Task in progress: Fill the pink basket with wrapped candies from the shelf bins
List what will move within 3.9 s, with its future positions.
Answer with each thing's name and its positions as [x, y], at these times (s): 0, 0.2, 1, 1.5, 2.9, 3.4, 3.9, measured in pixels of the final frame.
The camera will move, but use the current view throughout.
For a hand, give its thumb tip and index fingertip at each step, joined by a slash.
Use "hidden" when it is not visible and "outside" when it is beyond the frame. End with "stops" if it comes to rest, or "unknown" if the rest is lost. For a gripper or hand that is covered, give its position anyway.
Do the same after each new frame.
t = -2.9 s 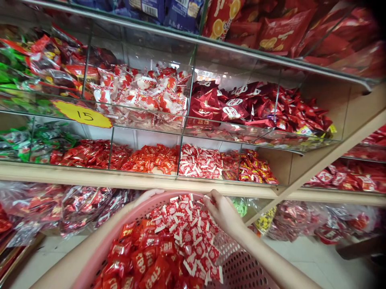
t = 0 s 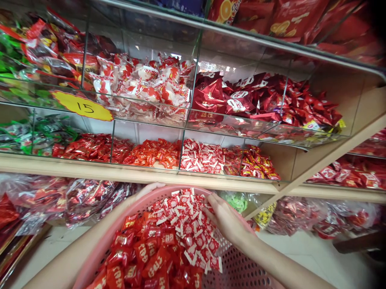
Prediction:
right hand: [206, 209]/[204, 208] [206, 208]/[205, 207] [214, 221]/[218, 220] [214, 224]/[214, 218] [206, 211]/[205, 210] [215, 214]/[209, 212] [213, 208]/[206, 202]

